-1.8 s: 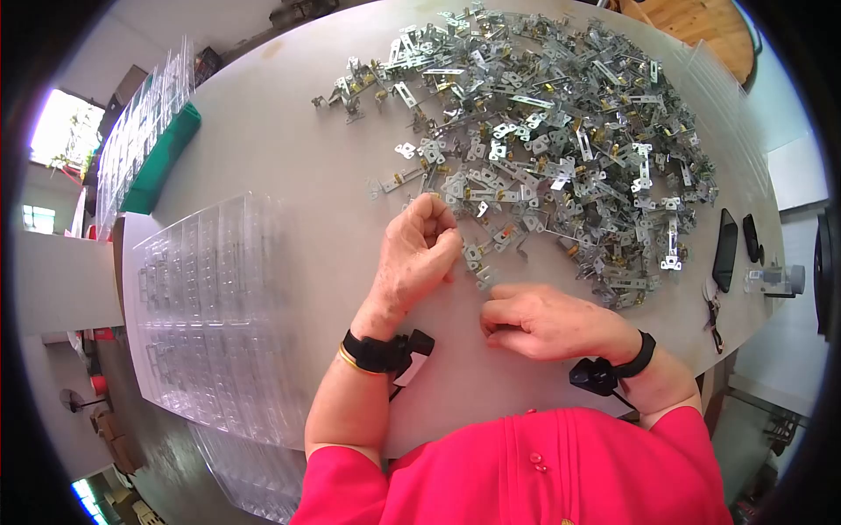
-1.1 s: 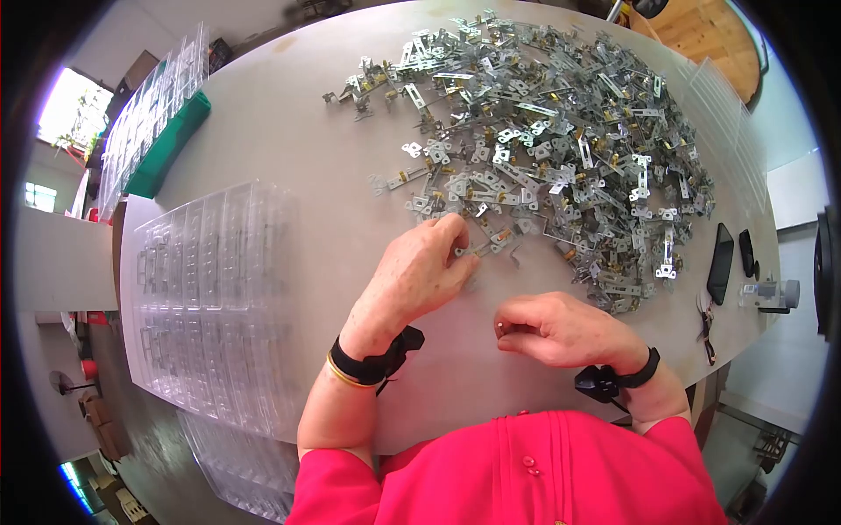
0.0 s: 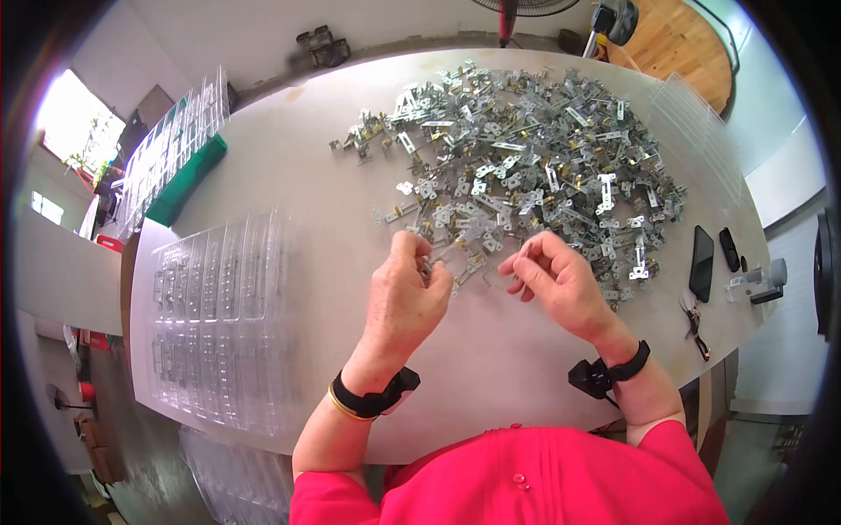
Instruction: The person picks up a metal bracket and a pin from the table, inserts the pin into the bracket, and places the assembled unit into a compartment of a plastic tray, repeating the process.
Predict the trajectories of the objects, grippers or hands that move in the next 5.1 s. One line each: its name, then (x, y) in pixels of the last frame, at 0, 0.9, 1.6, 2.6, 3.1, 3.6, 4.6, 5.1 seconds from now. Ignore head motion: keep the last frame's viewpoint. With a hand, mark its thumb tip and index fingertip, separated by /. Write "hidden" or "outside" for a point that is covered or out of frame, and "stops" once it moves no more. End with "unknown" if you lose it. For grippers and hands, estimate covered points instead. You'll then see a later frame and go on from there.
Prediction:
metal bracket with brass fittings: (442, 255) (504, 255) (464, 258) (449, 252) (449, 254) (452, 253) (471, 255) (478, 263)
thin metal pin tool: (518, 259) (542, 230) (525, 220) (482, 224) (483, 235) (488, 231) (492, 240) (503, 221)
left hand: (434, 263)/(419, 256) (482, 256)/(467, 252) (465, 248)/(470, 244) (446, 234)/(448, 235) (448, 235)/(447, 235) (449, 239)/(450, 237) (474, 258)/(467, 250) (484, 269)/(479, 260)
right hand: (519, 261)/(519, 265) (538, 238)/(547, 237) (524, 229)/(531, 225) (499, 232)/(500, 226) (500, 237)/(503, 232) (502, 240)/(507, 234) (498, 245)/(496, 248) (508, 231)/(511, 227)

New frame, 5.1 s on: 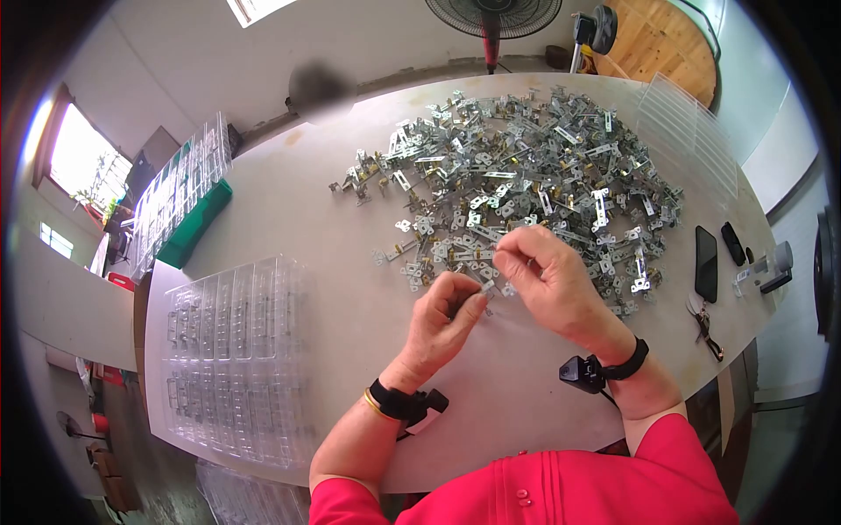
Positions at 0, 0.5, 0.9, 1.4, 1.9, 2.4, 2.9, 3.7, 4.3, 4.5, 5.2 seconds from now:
metal bracket with brass fittings: (476, 294) (443, 292) (449, 294) (472, 288) (482, 297) (458, 303) (469, 256) (459, 297) stops
thin metal pin tool: (494, 251) (488, 261) (487, 264) (497, 269) (494, 284) (483, 295) (501, 240) (482, 256) (469, 268) (471, 269) (475, 286)
left hand: (482, 298)/(477, 291) (439, 270)/(445, 272) (446, 274)/(450, 275) (460, 284)/(460, 281) (480, 300)/(478, 296) (460, 281)/(462, 285) (441, 274)/(455, 246) (438, 270)/(451, 271) (452, 276)/(458, 277) (454, 277)/(458, 278) (478, 294)/(471, 295)
right hand: (500, 261)/(502, 256) (500, 266)/(500, 261) (499, 266)/(501, 263) (505, 266)/(491, 266) (497, 273)/(500, 282) (497, 289)/(502, 282) (509, 241)/(507, 248) (489, 258)/(493, 264) (484, 273)/(484, 265) (487, 273)/(490, 267) (489, 288)/(489, 286)

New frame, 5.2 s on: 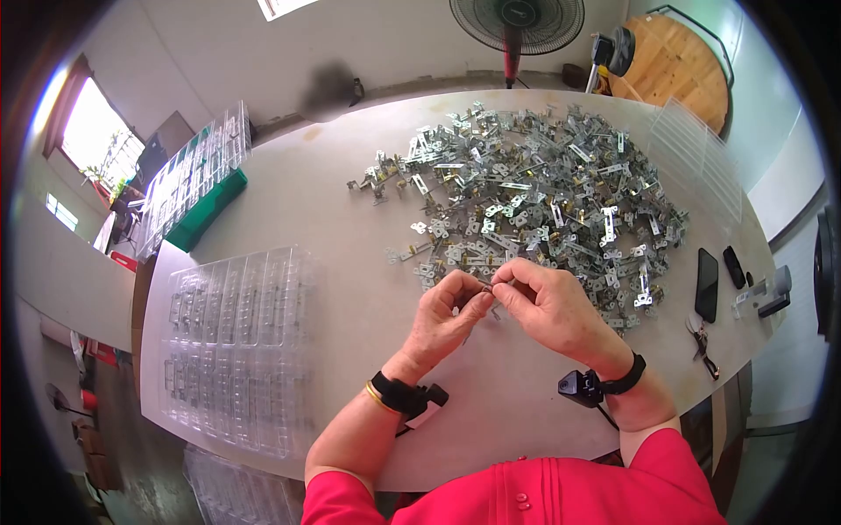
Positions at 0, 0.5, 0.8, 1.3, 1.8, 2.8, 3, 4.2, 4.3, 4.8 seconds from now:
metal bracket with brass fittings: (473, 302) (468, 311) (468, 310) (470, 308) (475, 310) (501, 302) (484, 287) (502, 266) (490, 262) (488, 275)
thin metal pin tool: (489, 287) (505, 260) (499, 272) (502, 278) (501, 283) (509, 276) (504, 280) (526, 241) (529, 247) (509, 271)
left hand: (491, 297)/(483, 297) (473, 283)/(476, 290) (464, 278)/(470, 283) (470, 283)/(470, 289) (478, 290)/(476, 296) (507, 316)/(497, 307) (491, 295)/(480, 290) (492, 294)/(495, 301) (488, 291)/(487, 293) (491, 293)/(487, 287)
right hand: (502, 291)/(503, 289) (516, 266)/(515, 265) (512, 278)/(513, 276) (515, 279)/(519, 278) (515, 284)/(514, 276) (514, 276)/(516, 279) (509, 282)/(509, 289) (535, 244)/(533, 243) (536, 251)/(536, 251) (518, 279)/(522, 273)

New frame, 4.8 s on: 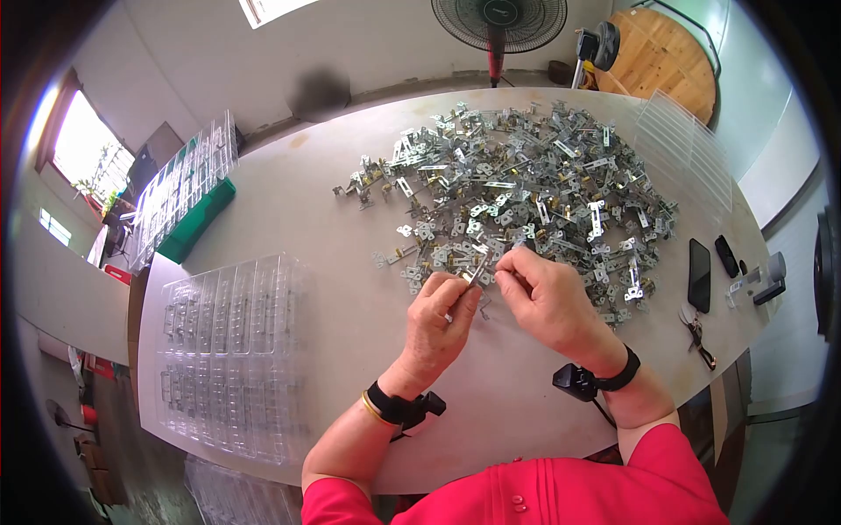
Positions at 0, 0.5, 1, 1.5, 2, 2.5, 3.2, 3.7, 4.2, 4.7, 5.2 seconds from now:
metal bracket with brass fittings: (473, 276) (473, 277) (496, 280) (478, 289) (458, 271) (454, 249) (247, 347) (174, 383) hidden hidden hidden
thin metal pin tool: (493, 270) (490, 281) (503, 253) (493, 259) (477, 310) (457, 378) stops
left hand: (477, 293)/(472, 287) (476, 292)/(471, 287) (486, 303)/(488, 311) (489, 302)/(477, 288) (459, 276)/(452, 269) (456, 266)/(450, 264) (213, 311)/(210, 309) (185, 389)/(181, 391) (190, 390)/(182, 389) (412, 304)/(401, 290) (423, 254)/(419, 247)
right hand: (502, 278)/(506, 272) (503, 286)/(508, 283) (512, 254)/(506, 258) (501, 263)/(498, 264) (492, 305)/(492, 305) (471, 380)/(472, 374) (474, 378)/(472, 372) (472, 376)/(473, 371) (473, 375)/(473, 369) (475, 382)/(473, 376) (473, 381)/(472, 377)

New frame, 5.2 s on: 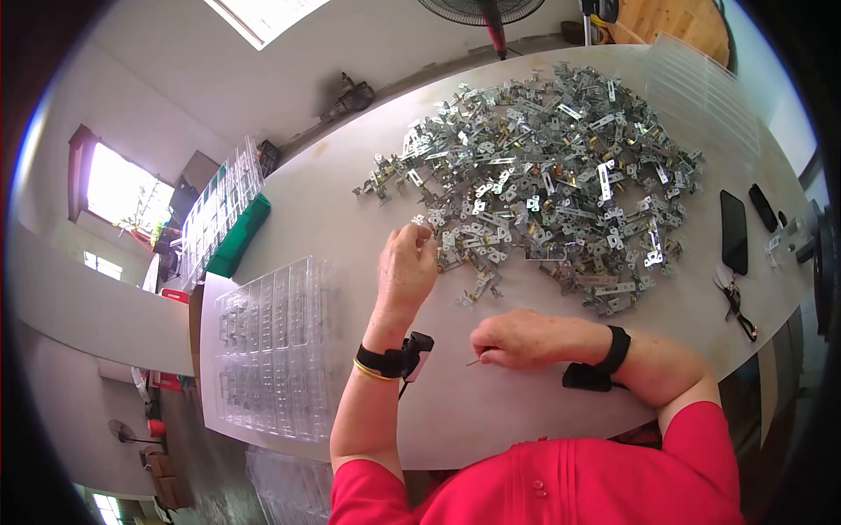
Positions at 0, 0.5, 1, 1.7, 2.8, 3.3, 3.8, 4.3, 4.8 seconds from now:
thin metal pin tool: (474, 362) (475, 362) (475, 362) (475, 362) hidden (506, 226) (490, 255) (497, 237) (494, 250)
metal bracket with brass fittings: hidden hidden (448, 242) (457, 246) (453, 243) (478, 249) (473, 274) (468, 273) (465, 270)
left hand: (429, 242)/(426, 235) (452, 263)/(442, 256) (452, 252)/(446, 229) (462, 247)/(457, 228) (437, 257)/(433, 243) (466, 273)/(451, 246) (452, 265)/(478, 261) (463, 267)/(476, 262) (460, 265)/(469, 257)
right hand: (486, 360)/(487, 355) (484, 361)/(486, 355) (485, 360)/(489, 354) (486, 360)/(489, 356) (486, 314)/(487, 311) (513, 230)/(512, 230) (505, 253)/(501, 246) (511, 245)/(510, 237) (507, 258)/(509, 253)

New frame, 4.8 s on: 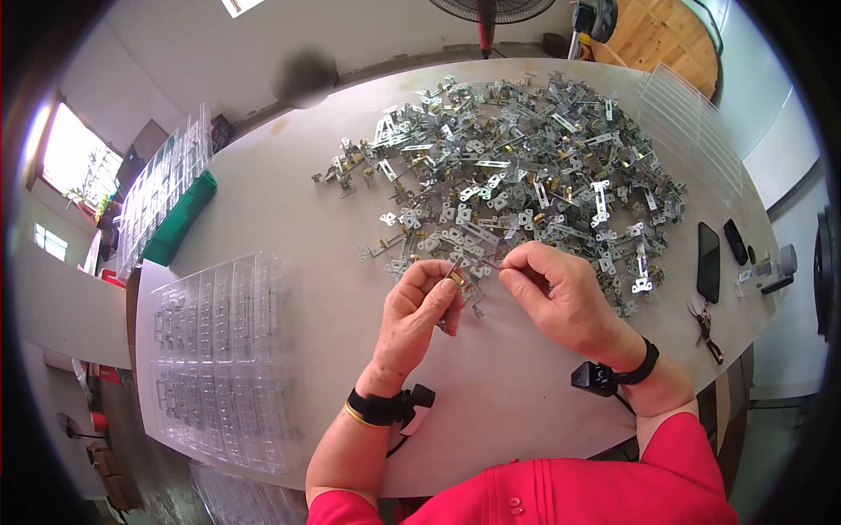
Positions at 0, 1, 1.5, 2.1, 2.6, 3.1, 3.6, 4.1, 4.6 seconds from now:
thin metal pin tool: (494, 268) (493, 272) (502, 258) (495, 266) (500, 268) (508, 255) (488, 283) (496, 269) (499, 268)
metal bracket with brass fittings: (452, 286) (464, 289) (441, 288) (449, 290) (477, 283) (470, 299) (457, 299) (448, 278) (461, 309)
left hand: (448, 281)/(456, 271) (471, 296)/(469, 284) (436, 275)/(444, 268) (447, 284)/(451, 270) (465, 295)/(469, 285) (470, 299)/(474, 291) (439, 278)/(463, 279) (430, 283)/(454, 261) (439, 281)/(458, 285)

